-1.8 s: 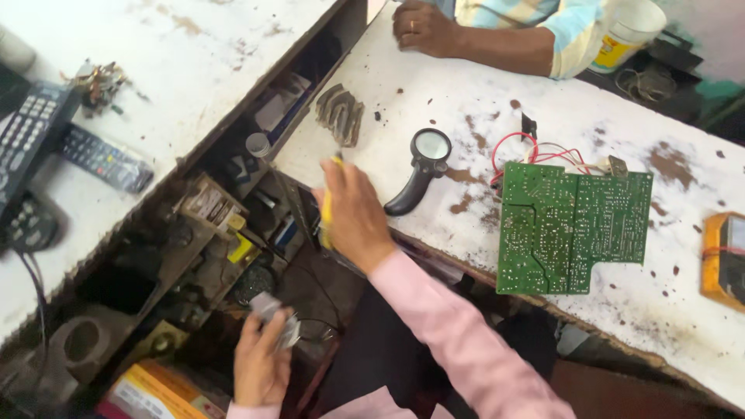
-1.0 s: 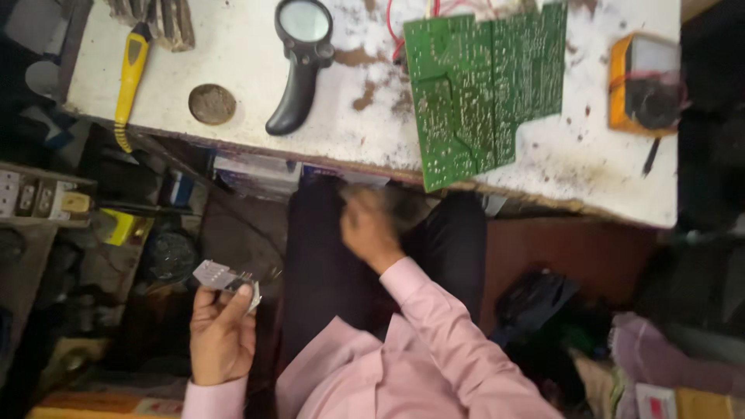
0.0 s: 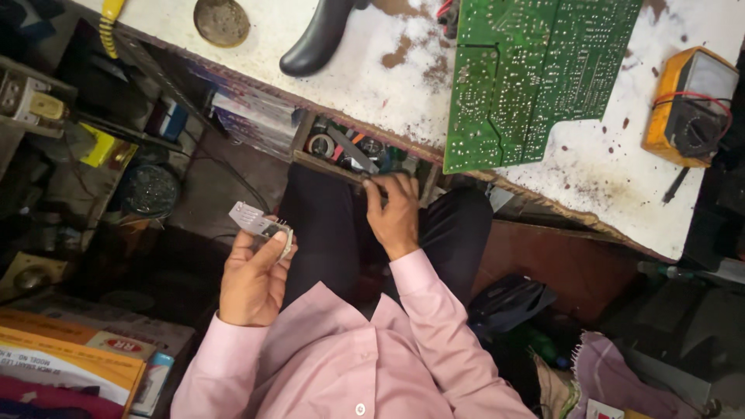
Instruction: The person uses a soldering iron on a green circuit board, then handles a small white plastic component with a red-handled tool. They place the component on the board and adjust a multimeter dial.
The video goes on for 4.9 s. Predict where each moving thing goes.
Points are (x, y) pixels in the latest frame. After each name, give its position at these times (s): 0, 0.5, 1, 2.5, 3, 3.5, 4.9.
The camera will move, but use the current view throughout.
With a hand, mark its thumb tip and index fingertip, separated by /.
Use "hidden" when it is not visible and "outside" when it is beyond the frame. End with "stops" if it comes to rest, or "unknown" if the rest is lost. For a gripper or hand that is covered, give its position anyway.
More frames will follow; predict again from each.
slotted silver-white heat sink component: (262, 226) (270, 227) (269, 234) (287, 221) (241, 198) (291, 212) (325, 226)
left hand: (280, 238)/(272, 217) (289, 240)/(272, 218) (289, 241)/(288, 229) (314, 219)/(305, 197) (258, 186)/(244, 177) (306, 208)/(297, 182) (341, 217)/(339, 207)
right hand: (368, 183)/(375, 181) (383, 153)/(400, 136) (394, 139)/(410, 120) (359, 115)/(368, 85) (367, 117)/(371, 94) (412, 153)/(417, 145) (375, 197)/(389, 179)

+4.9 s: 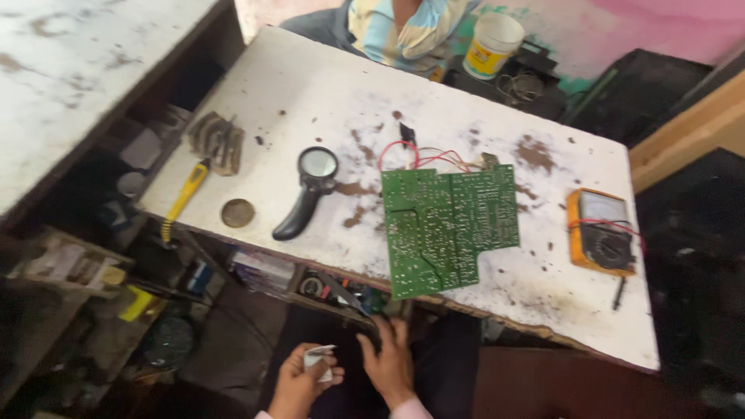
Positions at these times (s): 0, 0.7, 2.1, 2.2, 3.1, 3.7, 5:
slotted silver-white heat sink component: (319, 362) (296, 321) (308, 319) (312, 314) (316, 313) (310, 313) (367, 343)
metal tweezers: hidden (371, 303) (342, 324) (343, 320) (349, 314) (343, 316) (390, 327)
left hand: (333, 352)/(332, 342) (310, 323)/(306, 301) (327, 310)/(326, 303) (329, 308)/(327, 302) (335, 306)/(334, 299) (330, 305)/(328, 299) (247, 288)/(140, 230)
right hand: (362, 330)/(373, 312) (364, 302)/(372, 290) (340, 321)/(340, 324) (343, 317)/(344, 320) (349, 315)/(348, 319) (341, 314)/(340, 323) (377, 333)/(369, 340)

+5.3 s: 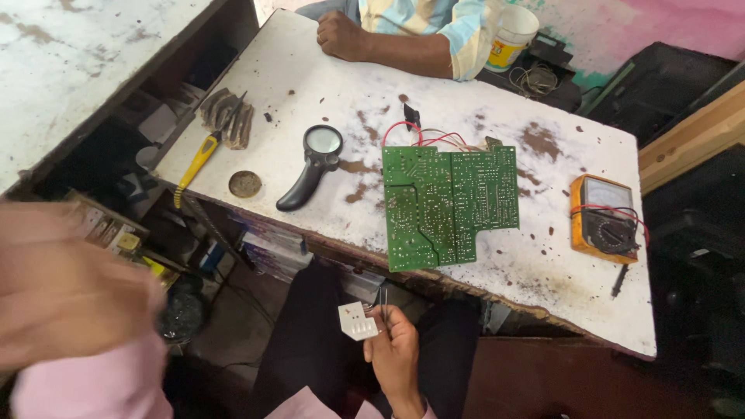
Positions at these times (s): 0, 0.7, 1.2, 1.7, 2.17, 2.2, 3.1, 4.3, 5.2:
slotted silver-white heat sink component: (359, 321) (333, 279) (329, 290) (315, 284) (320, 265) (320, 265) (302, 280) (251, 336) (260, 338)
metal tweezers: (384, 307) (369, 283) (361, 262) (353, 263) (361, 266) (360, 267) (340, 307) hidden hidden
right hand: (373, 313)/(364, 320) (351, 288)/(350, 301) (360, 268)/(358, 260) (353, 271)/(349, 266) (362, 276)/(351, 271) (361, 276)/(351, 270) (347, 315)/(338, 314) (343, 229)/(349, 230) (345, 220)/(342, 223)

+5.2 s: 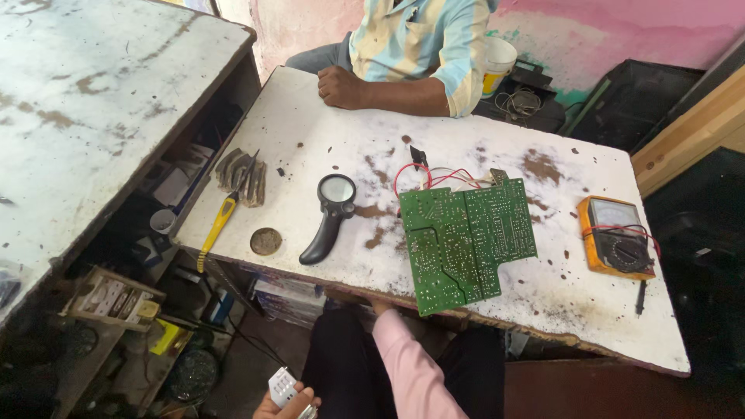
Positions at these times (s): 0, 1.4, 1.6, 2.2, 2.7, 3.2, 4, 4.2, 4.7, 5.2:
slotted silver-white heat sink component: (289, 393) (315, 381) (337, 378) (324, 308) (329, 290) stops
small red-handled tool: hidden (331, 367) (354, 368) (366, 322) (351, 287) (347, 284) (348, 282) (349, 285) (354, 279) (347, 281)
left hand: (312, 380)/(307, 368) (336, 353)/(334, 347) (358, 356)/(357, 354) (331, 311)/(328, 296) (333, 290)/(326, 291) stops
right hand: (360, 261)/(357, 264) (358, 301)/(357, 294) (349, 340)/(335, 347) (372, 322)/(363, 318) (357, 286)/(355, 279) (352, 284)/(347, 276) stops

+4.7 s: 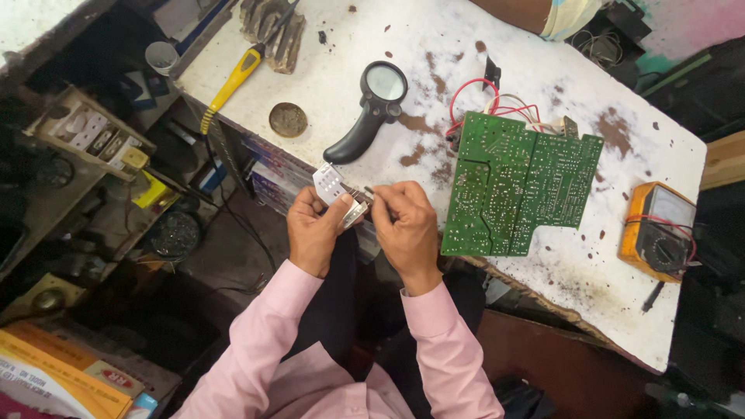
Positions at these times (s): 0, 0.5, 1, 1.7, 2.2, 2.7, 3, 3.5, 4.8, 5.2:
slotted silver-white heat sink component: (340, 194) (338, 194) (339, 195) (343, 208) (348, 299) (373, 291) (372, 290) (373, 288) (374, 288) (374, 281)
small red-handled tool: (374, 194) (366, 194) (368, 186) (388, 200) (392, 259) (394, 302) (394, 299) (393, 296) hidden hidden
left hand: (345, 196)/(340, 193) (346, 196)/(338, 193) (345, 197)/(338, 192) (349, 208)/(341, 196) (370, 298)/(367, 282) (395, 285)/(390, 267) (394, 283)/(392, 269) (392, 280)/(389, 268) (398, 284)/(395, 273) (417, 272)/(414, 253)
right hand: (374, 199)/(371, 190) (369, 196)/(367, 188) (371, 190)/(367, 181) (390, 206)/(390, 202) (349, 295)/(346, 296) (376, 274)/(368, 275) (370, 277)/(370, 278) (373, 277)/(374, 282) (377, 275)/(371, 279) (367, 265)/(362, 269)

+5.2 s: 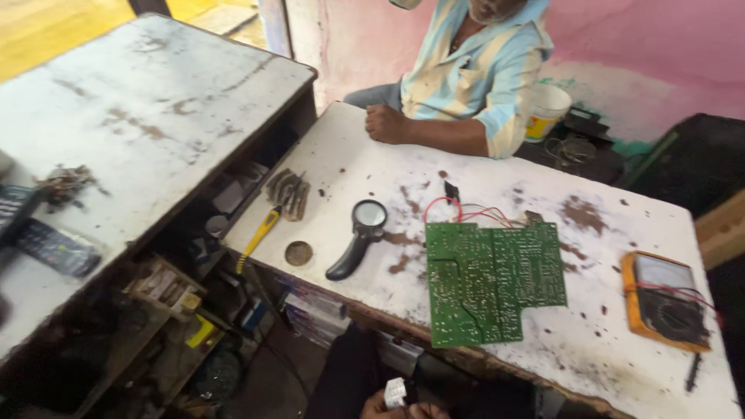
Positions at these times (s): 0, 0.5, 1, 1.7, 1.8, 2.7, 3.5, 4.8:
left hand: (436, 380)/(431, 360) (426, 387)/(418, 363) (418, 397)/(414, 374) (416, 395)/(412, 383) (416, 394)/(412, 382) (418, 395)/(414, 383) (417, 393)/(415, 384) (416, 389)/(416, 385)
right hand: (390, 380)/(387, 385) (396, 384)/(393, 389) (396, 389)/(395, 399) (402, 389)/(397, 395) (402, 391)/(397, 395) (402, 391)/(397, 396) (401, 391)/(398, 398) (408, 386)/(406, 396)

